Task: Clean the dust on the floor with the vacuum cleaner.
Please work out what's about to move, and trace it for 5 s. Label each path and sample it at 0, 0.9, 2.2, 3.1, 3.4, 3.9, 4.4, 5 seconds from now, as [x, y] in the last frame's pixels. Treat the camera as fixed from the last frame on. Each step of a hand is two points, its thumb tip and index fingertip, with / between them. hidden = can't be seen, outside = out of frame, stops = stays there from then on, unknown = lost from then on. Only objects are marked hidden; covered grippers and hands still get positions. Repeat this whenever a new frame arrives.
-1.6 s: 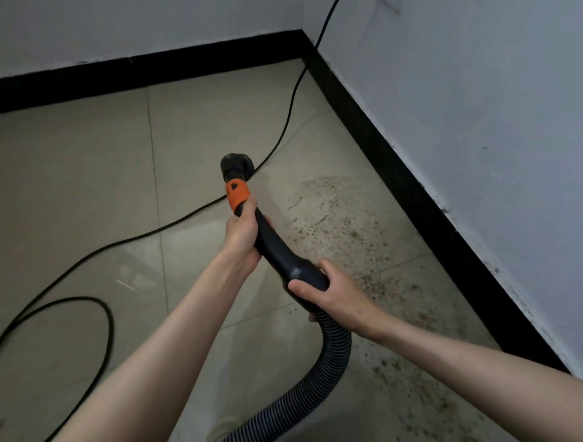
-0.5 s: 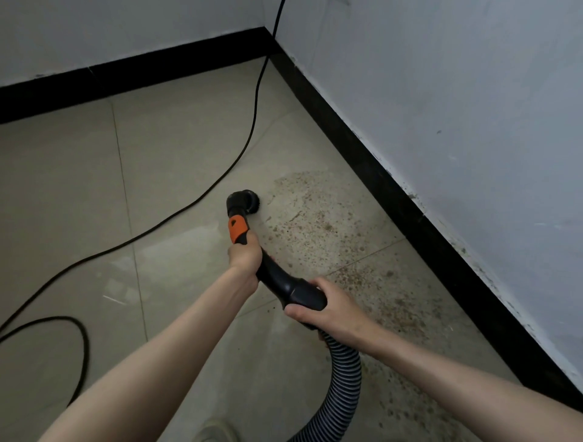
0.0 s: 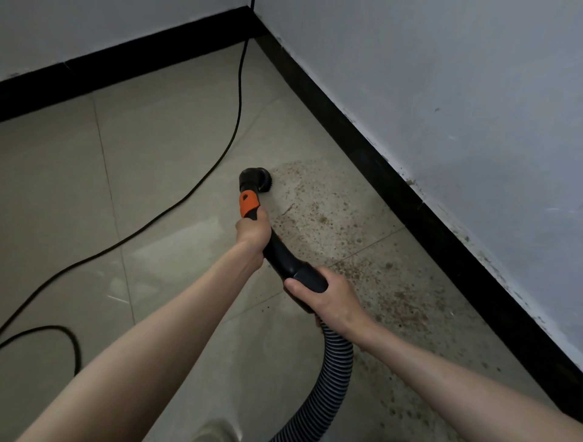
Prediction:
black vacuum cleaner hose with orange-trimmed handle and brush nozzle: [281, 258] [342, 223] [297, 262] [339, 240] [300, 249] [257, 297] [287, 304] [302, 312]
left hand: [262, 208]/[257, 222] [332, 173]/[325, 187] [278, 214]/[275, 227] [336, 188]/[325, 204] [287, 199]/[280, 207] [234, 263]/[230, 272] [268, 267]/[263, 274] [286, 270]/[280, 278]
right hand: [285, 281]/[302, 287] [343, 238]/[350, 243] [301, 289]/[313, 290] [338, 261]/[346, 261] [307, 279]/[316, 273] [251, 313]/[271, 301] [273, 322]/[299, 313] [289, 329]/[317, 323]

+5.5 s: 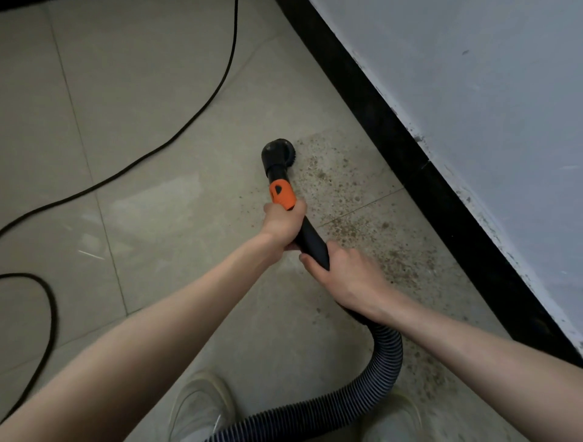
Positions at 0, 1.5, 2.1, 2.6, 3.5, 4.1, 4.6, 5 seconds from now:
black vacuum cleaner hose with orange-trimmed handle and brush nozzle: [311, 242] [343, 233] [337, 197] [362, 221] [294, 241] [211, 282] [294, 281] [278, 311]
left hand: [300, 200]/[288, 207] [342, 191]/[328, 197] [344, 153]/[328, 165] [370, 178]/[353, 187] [276, 187]/[261, 204] [182, 224]/[174, 241] [268, 217]/[254, 234] [242, 253]/[229, 265]
right hand: [299, 252]/[324, 256] [333, 238]/[354, 249] [328, 198]/[343, 213] [351, 225]/[366, 240] [285, 251]/[309, 260] [211, 311]/[233, 308] [291, 315]/[310, 321] [288, 346]/[308, 346]

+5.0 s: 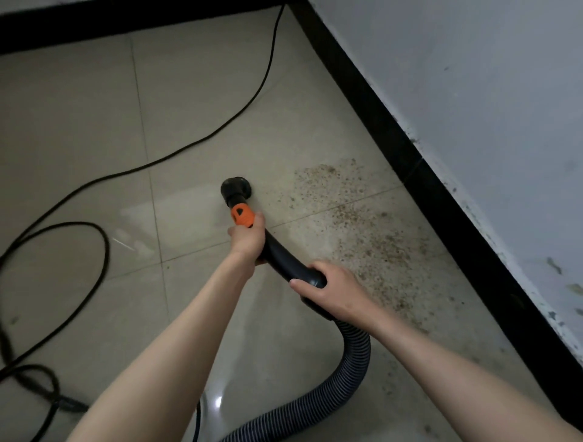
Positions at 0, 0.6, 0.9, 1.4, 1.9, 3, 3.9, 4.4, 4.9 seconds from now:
black vacuum cleaner hose with orange-trimmed handle and brush nozzle: [284, 261] [241, 262] [232, 277] [319, 333] [313, 291] [326, 305] [319, 286] [347, 342] [323, 272]
left hand: [259, 213]/[247, 228] [214, 219]/[205, 228] [201, 231]/[189, 243] [292, 271]/[272, 282] [298, 232]/[280, 239] [319, 247]/[309, 254] [317, 228]/[310, 239] [342, 274]/[327, 283] [320, 217]/[310, 227]
right hand: [289, 279]/[306, 284] [248, 282]/[267, 278] [244, 302]/[263, 290] [319, 359]/[338, 370] [311, 314]/[325, 324] [329, 338]/[346, 348] [316, 313]/[334, 325] [348, 372]/[365, 388] [321, 293]/[335, 306]

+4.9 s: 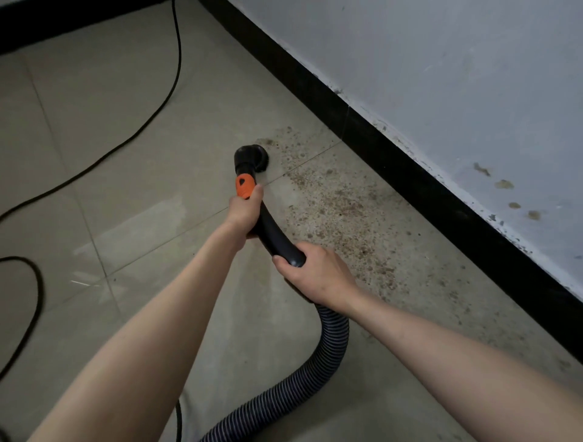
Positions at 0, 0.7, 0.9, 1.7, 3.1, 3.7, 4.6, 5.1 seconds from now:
black vacuum cleaner hose with orange-trimmed handle and brush nozzle: [274, 237] [263, 216] [275, 238] [303, 266] [300, 239] [291, 240] [263, 186] [296, 192]
left hand: [260, 184]/[255, 199] [257, 164]/[252, 180] [267, 181]/[265, 199] [298, 206]/[292, 222] [298, 179]/[286, 191] [283, 183]/[280, 200] [258, 139]/[252, 154] [297, 142]/[288, 156]
right hand: [273, 254]/[291, 265] [258, 230]/[279, 243] [269, 253]/[291, 267] [300, 286]/[322, 302] [294, 253]/[314, 267] [291, 256]/[304, 260] [263, 195]/[277, 202] [294, 197]/[306, 209]

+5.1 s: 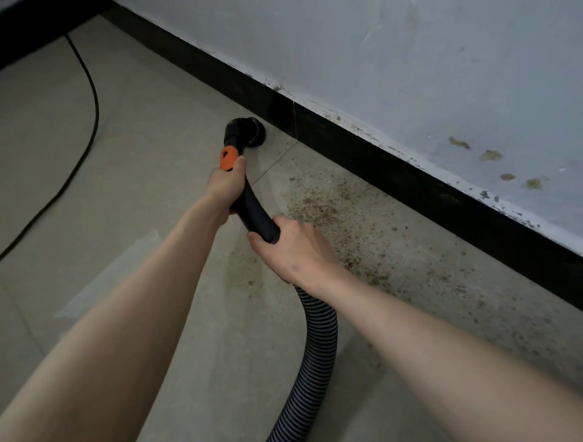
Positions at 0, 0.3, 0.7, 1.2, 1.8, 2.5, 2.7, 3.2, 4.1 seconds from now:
black vacuum cleaner hose with orange-trimmed handle and brush nozzle: [255, 217] [275, 222] [308, 267] [245, 238] [266, 266] [321, 307] [330, 312] [269, 283] [307, 326]
left hand: [243, 157]/[239, 175] [267, 161]/[260, 178] [301, 194]/[294, 210] [236, 166]/[229, 184] [261, 193]/[254, 207] [327, 223]/[313, 236] [341, 227]/[322, 238] [272, 209]/[267, 227] [304, 238]/[297, 257]
right hand: [248, 230]/[268, 237] [268, 236]/[288, 243] [300, 285]/[324, 292] [241, 259]/[264, 258] [258, 285]/[280, 292] [312, 333]/[332, 340] [322, 338]/[340, 343] [265, 313]/[288, 312] [306, 365]/[328, 364]

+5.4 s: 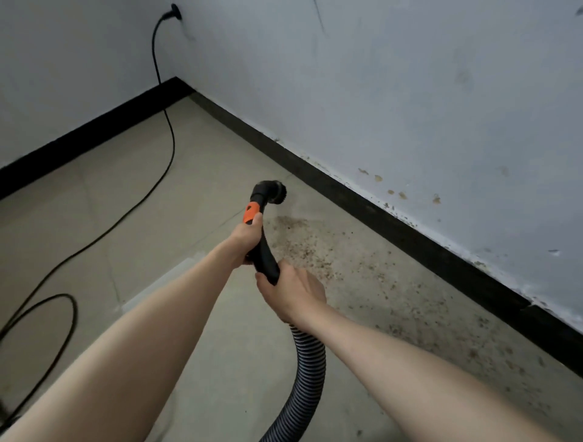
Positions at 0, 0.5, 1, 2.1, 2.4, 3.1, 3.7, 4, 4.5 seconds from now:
black vacuum cleaner hose with orange-trimmed handle and brush nozzle: [263, 258] [239, 277] [256, 275] [264, 272] [273, 280] [308, 288] [271, 267] [228, 275] [215, 304]
left hand: [260, 213]/[261, 231] [223, 237]/[230, 252] [247, 231]/[253, 250] [257, 232]/[261, 248] [271, 235]/[272, 251] [317, 238]/[314, 260] [270, 224]/[272, 243] [222, 237]/[226, 254] [204, 259]/[212, 276]
right hand: [259, 269]/[276, 273] [231, 290]/[254, 293] [248, 287]/[268, 294] [255, 286]/[273, 294] [263, 294]/[283, 301] [300, 298]/[312, 313] [259, 277]/[270, 290] [219, 286]/[235, 298] [206, 318]/[227, 323]

